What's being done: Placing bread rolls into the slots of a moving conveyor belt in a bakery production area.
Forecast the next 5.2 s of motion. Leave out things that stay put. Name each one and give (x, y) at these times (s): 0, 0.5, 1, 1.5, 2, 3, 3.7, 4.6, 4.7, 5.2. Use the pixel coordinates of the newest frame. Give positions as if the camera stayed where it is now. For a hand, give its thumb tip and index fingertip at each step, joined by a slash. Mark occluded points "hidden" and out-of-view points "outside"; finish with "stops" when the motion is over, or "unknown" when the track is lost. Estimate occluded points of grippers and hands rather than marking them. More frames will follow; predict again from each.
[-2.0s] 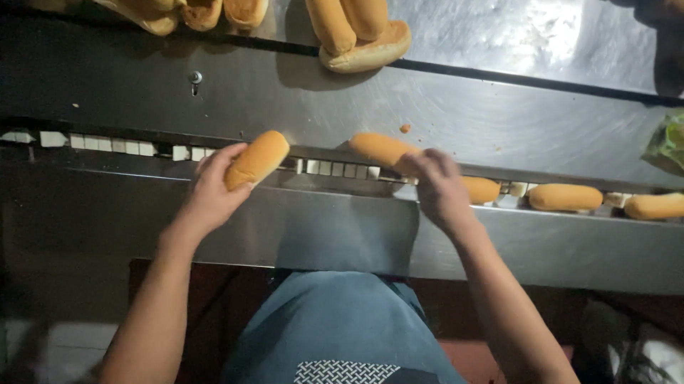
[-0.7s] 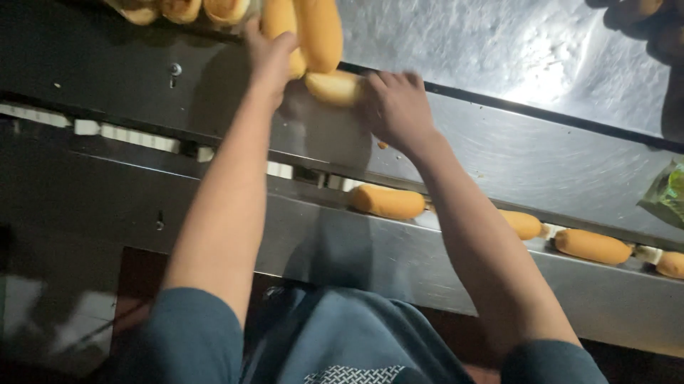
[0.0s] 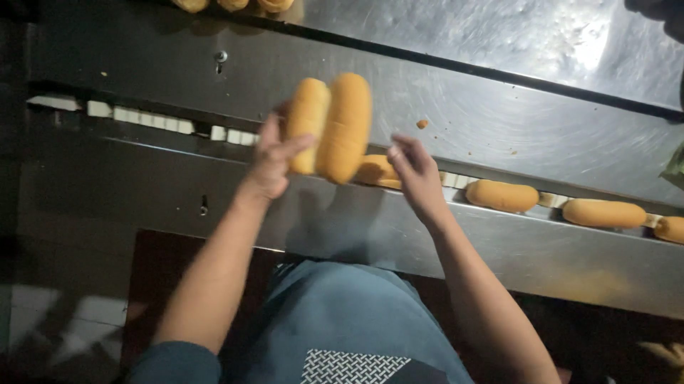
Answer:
golden bread roll: (308, 125) (260, 112) (307, 157) outside outside outside outside outside outside hidden
golden bread roll: (346, 126) (407, 128) (374, 170) (459, 174) (459, 174) (459, 174) (459, 174) hidden hidden hidden
golden bread roll: hidden hidden hidden hidden outside (421, 162) (603, 207) stops
golden bread roll: hidden hidden hidden outside outside (353, 130) outside stops
golden bread roll: outside outside outside outside outside outside outside (359, 123) (360, 133) (356, 163)
golden bread roll: outside outside outside outside outside outside outside (401, 119) (422, 122) (450, 179)
left hand: (318, 137)/(300, 105) (269, 105)/(254, 96) (302, 164)/(307, 149) (440, 1)/outside outside (289, 175)/(300, 145) (347, 122)/(344, 103) (364, 115)/(346, 101) (353, 108)/(333, 103) (346, 167)/(344, 147)
right hand: (384, 156)/(389, 139) (400, 131)/(413, 118) (386, 186)/(383, 157) outside outside (430, 180)/(424, 161) (504, 107)/(515, 85) (373, 117)/(378, 96) (400, 114)/(407, 102) (427, 194)/(435, 165)

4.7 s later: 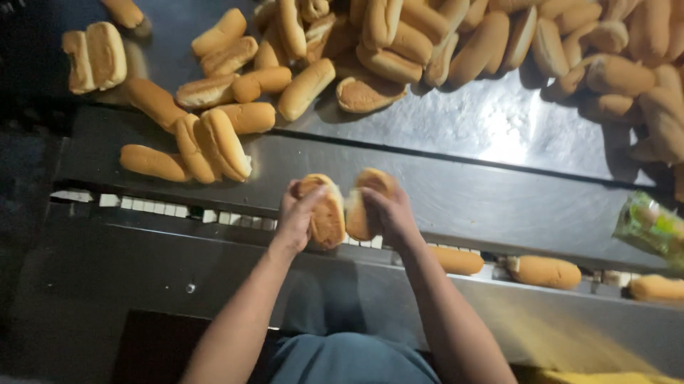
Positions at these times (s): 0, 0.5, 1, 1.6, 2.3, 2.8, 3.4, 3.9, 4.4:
golden bread roll: (323, 211) (319, 236) (579, 257) (579, 257) (579, 257) (579, 257) (579, 257) (579, 257) hidden
golden bread roll: (367, 203) (401, 248) (484, 263) (484, 263) (484, 263) (484, 263) hidden hidden hidden
golden bread roll: (197, 148) (197, 148) (197, 148) (264, 187) (310, 242) (473, 269) stops
golden bread roll: (228, 144) (228, 144) (228, 144) (288, 174) (402, 259) (539, 282) stops
golden bread roll: (389, 64) (389, 64) (389, 64) (389, 64) (389, 64) (389, 64) (386, 58) (384, 231) (548, 298)
golden bread roll: (370, 94) (370, 94) (370, 94) (370, 94) (370, 94) (370, 94) (368, 105) (290, 171) (339, 181)
golden bread roll: hidden hidden hidden hidden hidden hidden (354, 84) (315, 166) (370, 193)
golden bread roll: (306, 89) (306, 89) (306, 89) (306, 89) (306, 89) (306, 89) (306, 89) (222, 219) (490, 287)
left hand: (325, 187)/(310, 183) (325, 236)/(323, 218) (332, 201)/(325, 186) (275, 188)/(254, 169) (299, 224)/(278, 214) (339, 167)/(326, 143) (359, 132)/(357, 108) (272, 177)/(274, 180) (306, 178)/(320, 177)
right hand: (362, 191)/(369, 181) (403, 259)/(407, 232) (406, 221)/(408, 205) (272, 176)/(295, 149) (404, 259)/(402, 236) (419, 191)/(420, 171) (402, 78)/(409, 72) (404, 223)/(392, 216) (354, 211)/(368, 178)

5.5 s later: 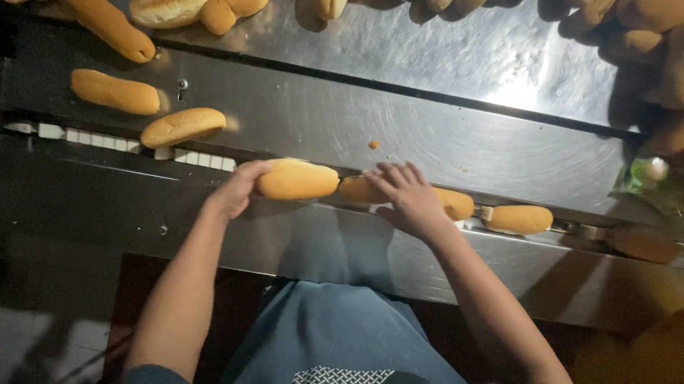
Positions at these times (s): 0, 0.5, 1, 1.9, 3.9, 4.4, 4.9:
golden bread roll: (297, 179) (363, 211) (363, 211) (363, 211) hidden hidden hidden
golden bread roll: (367, 189) (420, 174) (310, 187) (556, 218) hidden hidden hidden
golden bread roll: (183, 127) (183, 127) (205, 137) (636, 233) stops
golden bread roll: hidden (487, 63) (487, 63) (503, 48) (417, 204) stops
golden bread roll: hidden (506, 118) (506, 118) (504, 100) (535, 216) stops
golden bread roll: hidden (574, 33) (574, 33) (574, 33) (621, 6) (438, 40) (244, 151)
pale bread roll: hidden hidden (608, 76) (608, 76) (632, 42) (470, 56) (357, 191)
pale bread roll: hidden (565, 64) (565, 64) (565, 64) (568, 63) (406, 83) (368, 78)
golden bread roll: hidden hidden hidden hidden hidden (367, 27) (343, 31)
left hand: (274, 163)/(282, 165) (314, 160)/(302, 153) (217, 152)/(197, 128) (491, 78)/(493, 41) (605, 46)/outside (412, 75)/(418, 31) (262, 150)/(257, 119)
right hand: (382, 210)/(373, 178) (414, 196)/(427, 166) (321, 203)/(318, 178) (486, 122)/(527, 94) (595, 56)/(638, 40) (420, 99)/(460, 57) (373, 199)/(360, 179)

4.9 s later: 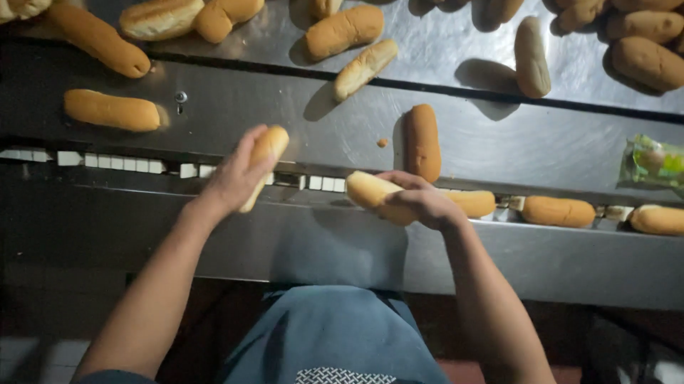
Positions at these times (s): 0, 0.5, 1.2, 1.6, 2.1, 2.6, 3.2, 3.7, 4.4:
golden bread roll: (263, 165) (332, 188) (421, 205) (421, 205) (421, 205) (421, 205) (421, 205) (421, 205) hidden
pale bread roll: (379, 196) (410, 193) (525, 209) (525, 209) (525, 209) (525, 209) hidden hidden hidden
pale bread roll: (366, 68) (366, 68) (337, 130) (193, 194) (317, 167) stops
browned bread roll: (423, 142) (423, 142) (422, 138) (308, 188) (441, 182) stops
golden bread roll: (531, 55) (531, 55) (531, 55) (531, 55) (531, 55) (534, 58) (295, 179) (347, 190) (561, 208)
long golden bread roll: (100, 41) (100, 41) (100, 41) (100, 41) (100, 41) (99, 42) (168, 120) (244, 183) (444, 201)
golden bread roll: (344, 32) (344, 32) (344, 32) (344, 32) (344, 32) (344, 32) (344, 32) (344, 32) (347, 59)
dented golden bread roll: (228, 16) (228, 16) (228, 16) (228, 16) (228, 16) (228, 16) (228, 16) (228, 16) (278, 6)
left hand: (273, 160)/(264, 129) (342, 207)/(341, 179) (318, 148)/(303, 122) (215, 194)/(210, 169) (252, 160)/(246, 139) (154, 63)/(119, 52) (160, 159)/(141, 112) (190, 188)/(218, 169) (295, 40)/outside
right hand: (388, 201)/(373, 181) (418, 208)/(417, 180) (418, 163)/(431, 135) (340, 206)/(330, 170) (428, 156)/(444, 134) (523, 90)/(553, 61) (292, 193)/(295, 161) (349, 193)/(342, 176) (379, 80)/(374, 60)

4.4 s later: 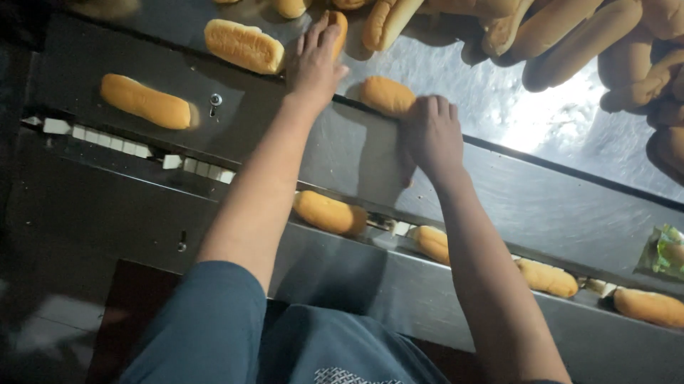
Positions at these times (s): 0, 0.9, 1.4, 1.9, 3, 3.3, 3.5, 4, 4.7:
golden bread roll: (391, 98) (338, 216) (587, 293) (587, 293) (587, 293) (587, 293) (587, 293) (587, 293) hidden
dented golden bread roll: (333, 34) (248, 192) (494, 266) stops
golden bread roll: hidden hidden hidden hidden (261, 200) (298, 212) stops
golden bread roll: hidden hidden (563, 74) (568, 70) (360, 224) (414, 243) stops
golden bread roll: (244, 46) (244, 46) (244, 46) (244, 46) (244, 46) (244, 46) (244, 46) (262, 48) (220, 194)
golden bread roll: hidden hidden hidden hidden hidden (640, 96) (640, 96) (553, 131) (322, 229)
left hand: (343, 70)/(338, 28) (238, 195)/(239, 181) (482, 87)/(488, 55) unknown
right hand: (421, 128)/(419, 108) (350, 242)/(355, 217) (546, 112)/(575, 103) (553, 71)/(563, 67) (377, 244)/(381, 213) (545, 153)/(568, 147) (633, 102)/(667, 102) (544, 153)/(566, 145) (344, 241)/(340, 216)

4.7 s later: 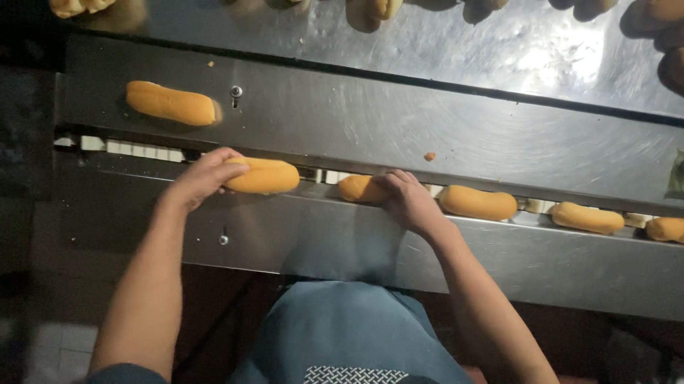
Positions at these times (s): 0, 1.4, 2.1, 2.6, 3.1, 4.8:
golden bread roll: (260, 176) (530, 210) (530, 210) (530, 210) (530, 210) hidden
golden bread roll: (366, 189) (583, 193) (583, 193) (583, 193) (583, 193) hidden
golden bread roll: hidden (378, 78) (296, 174) (473, 107) (473, 107) hidden
golden bread roll: hidden (493, 53) (407, 189) (564, 139) stops
long golden bread roll: (171, 102) (171, 102) (171, 102) (177, 99) (192, 105) (420, 168)
golden bread roll: outside outside outside outside (596, 87) (547, 170)
left hand: (248, 167)/(248, 164) (355, 137)/(338, 112) (286, 188)/(291, 163) (213, 122)/(208, 73) (220, 126)/(201, 91) unknown
right hand: (384, 203)/(376, 180) (473, 121)/(483, 106) (428, 202)/(421, 184) (679, 103)/outside (596, 123)/(622, 104) outside

